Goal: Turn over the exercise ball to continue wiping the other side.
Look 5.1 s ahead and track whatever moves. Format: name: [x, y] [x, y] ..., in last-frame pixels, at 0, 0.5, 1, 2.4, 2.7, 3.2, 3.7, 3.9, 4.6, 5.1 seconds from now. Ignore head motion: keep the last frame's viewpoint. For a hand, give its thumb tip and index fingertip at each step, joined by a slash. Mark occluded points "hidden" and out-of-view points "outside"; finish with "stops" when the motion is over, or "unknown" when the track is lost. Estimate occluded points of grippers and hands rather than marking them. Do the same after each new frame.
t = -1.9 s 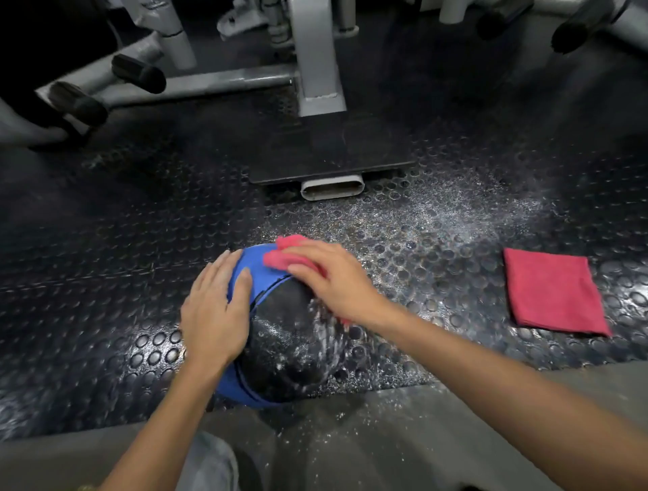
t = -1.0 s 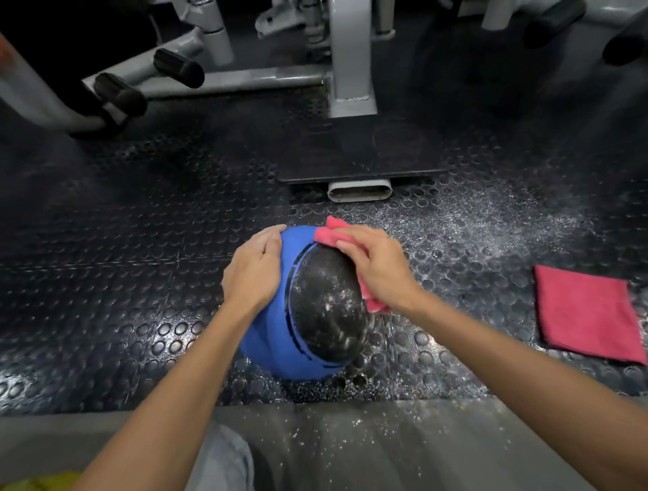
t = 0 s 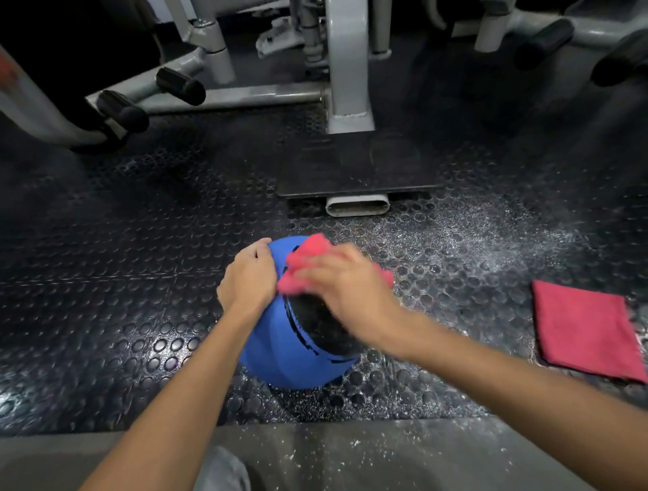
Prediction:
blue and black exercise ball: [304, 312] [308, 310] [302, 310] [302, 310] [299, 309] [298, 308] [296, 311] [296, 323] [295, 336] [300, 331]
crumpled pink cloth: [314, 261] [320, 282] [318, 285] [339, 271] [320, 310] [321, 315] [304, 289] [369, 289] [371, 313] [383, 318]
left hand: [259, 245]/[267, 234] [262, 244]/[274, 238] [258, 245]/[266, 234] [260, 244]/[267, 233] [258, 243]/[269, 233] [255, 242]/[267, 234] [259, 244]/[277, 247] [247, 264]/[257, 251] [267, 277]/[260, 260] [273, 267]/[263, 255]
right hand: [300, 280]/[282, 284] [320, 309]/[299, 299] [318, 312]/[297, 310] [308, 242]/[294, 245] [321, 338]/[295, 325] [323, 343]/[298, 331] [299, 320]/[279, 315] [346, 255]/[338, 258] [355, 282]/[343, 281] [366, 283]/[357, 286]

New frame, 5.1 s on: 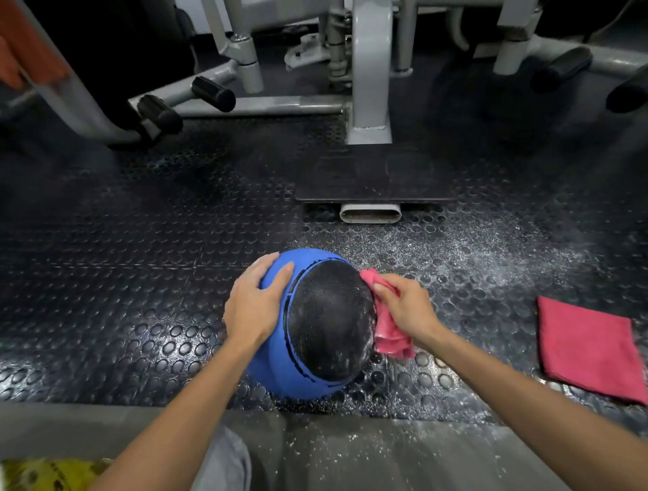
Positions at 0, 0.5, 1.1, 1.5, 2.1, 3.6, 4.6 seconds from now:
blue and black exercise ball: [308, 323] [308, 318] [314, 301] [314, 295] [341, 389] [352, 397] [354, 399]
crumpled pink cloth: [387, 318] [364, 303] [353, 261] [319, 254] [391, 374] [419, 330] [392, 318]
left hand: [288, 261]/[279, 250] [286, 253]/[276, 244] [279, 242]/[287, 231] [270, 237]/[277, 226] [310, 290]/[298, 275] [323, 328]/[318, 299] [327, 333]/[322, 302]
right hand: [373, 284]/[364, 286] [350, 283]/[339, 272] [321, 228]/[310, 222] [293, 240]/[281, 240] [370, 402]/[364, 348] [404, 306]/[392, 304] [379, 300]/[372, 299]

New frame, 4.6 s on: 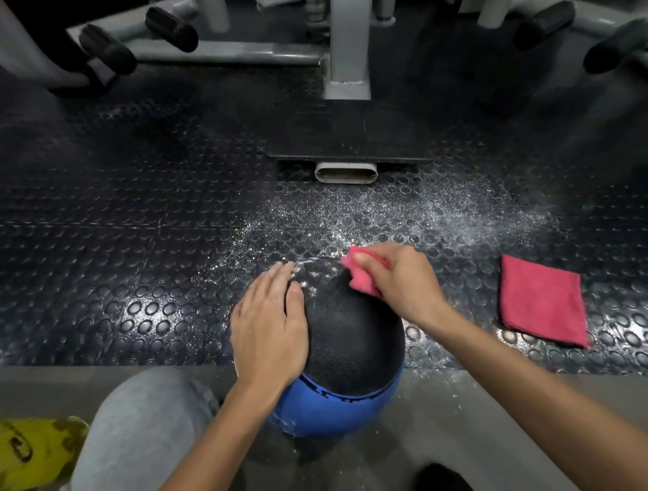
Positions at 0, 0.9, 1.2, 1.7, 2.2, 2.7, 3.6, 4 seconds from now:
blue and black exercise ball: [324, 346] [335, 344] [356, 336] [353, 333] [351, 336] [348, 344] stops
crumpled pink cloth: [363, 270] [367, 278] [410, 274] [374, 308] [358, 308] [361, 292] [369, 274] [348, 282]
left hand: [297, 283]/[293, 255] [329, 274]/[319, 246] [326, 259]/[331, 238] [315, 256]/[323, 240] [314, 269]/[317, 248] [307, 285]/[310, 257] [309, 293]/[310, 263] [303, 291]/[300, 260]
right hand: [351, 252]/[345, 252] [356, 256]/[351, 252] [403, 254]/[396, 252] [361, 301]/[352, 295] [333, 318]/[328, 309] [347, 277]/[343, 274] [349, 264]/[350, 257] [330, 270]/[331, 264]

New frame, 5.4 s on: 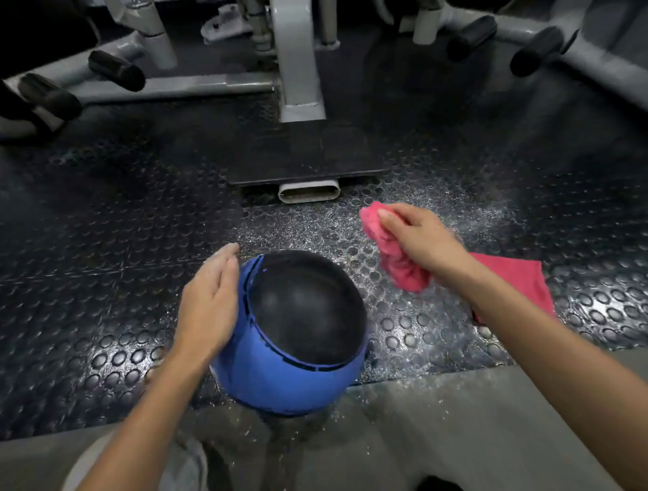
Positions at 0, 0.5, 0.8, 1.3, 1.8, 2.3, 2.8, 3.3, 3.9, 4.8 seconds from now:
blue and black exercise ball: [290, 332] [261, 317] [281, 315] [280, 314] [249, 348] [252, 366] [263, 367] [277, 364] [293, 365] [285, 367]
crumpled pink cloth: [393, 249] [282, 321] [266, 234] [249, 243] [345, 331] [254, 335] [295, 313] [296, 312] [373, 325] [331, 298]
left hand: [233, 258]/[239, 239] [211, 251]/[231, 241] [228, 251]/[241, 236] [230, 252]/[251, 247] [209, 274]/[210, 274] [202, 314]/[209, 287] [211, 318]/[215, 288] [240, 307]/[239, 277] [275, 308]/[271, 282] [265, 319]/[260, 290]
right hand: [376, 206]/[366, 205] [276, 333]/[262, 312] [257, 226]/[251, 221] [234, 256]/[235, 233] [338, 331]/[333, 308] [246, 349]/[236, 335] [285, 322]/[283, 303] [290, 320]/[282, 303] [357, 299]/[353, 287] [311, 281]/[307, 271]

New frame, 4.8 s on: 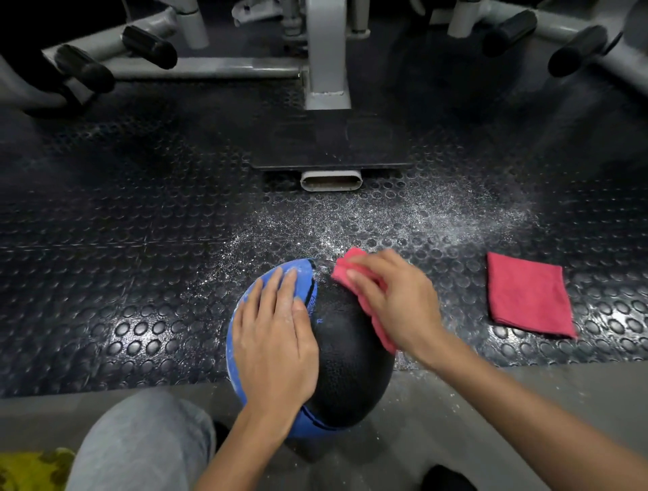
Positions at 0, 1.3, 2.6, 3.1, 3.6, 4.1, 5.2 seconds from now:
blue and black exercise ball: [310, 346] [312, 343] [286, 345] [285, 350] [289, 351] [287, 350] [301, 355]
crumpled pink cloth: [359, 283] [376, 292] [311, 277] [307, 271] [326, 260] [340, 267] [318, 283]
left hand: [294, 298]/[288, 271] [297, 293]/[291, 266] [254, 269]/[246, 256] [256, 291]/[247, 265] [250, 291]/[254, 260] [261, 294]/[260, 261] [298, 307]/[290, 285]
right hand: [341, 265]/[336, 255] [360, 273]/[357, 257] [312, 289]/[298, 267] [302, 280]/[294, 270] [319, 253]/[313, 244] [325, 256]/[322, 250] [308, 292]/[303, 279]

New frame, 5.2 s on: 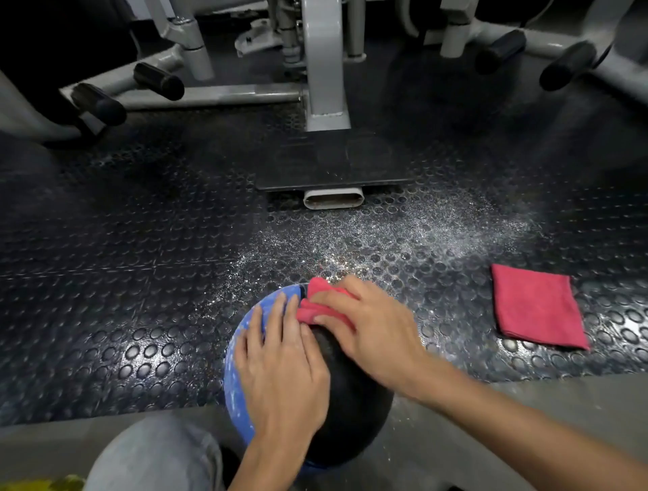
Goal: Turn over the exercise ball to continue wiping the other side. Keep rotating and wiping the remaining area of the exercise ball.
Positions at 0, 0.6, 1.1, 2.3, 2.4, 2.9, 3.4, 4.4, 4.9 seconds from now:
blue and black exercise ball: [308, 375] [303, 345] [266, 317] [296, 376] [295, 364] [305, 332] [317, 338] [313, 332] [312, 333]
crumpled pink cloth: [322, 303] [432, 288] [292, 235] [321, 276] [315, 268] [336, 259] [345, 334] [329, 371] [383, 330]
left hand: [303, 327]/[295, 305] [294, 274]/[293, 258] [227, 259]/[231, 243] [277, 306]/[267, 282] [278, 294]/[275, 274] [287, 251]/[298, 250] [289, 253]/[306, 245] [287, 259]/[310, 252] [288, 253]/[305, 248]
right hand: [312, 312]/[307, 299] [418, 260]/[412, 250] [272, 229]/[261, 222] [305, 274]/[313, 254] [301, 266]/[308, 247] [315, 242]/[320, 226] [335, 347]/[334, 317] [325, 379]/[313, 364] [385, 303]/[388, 282]

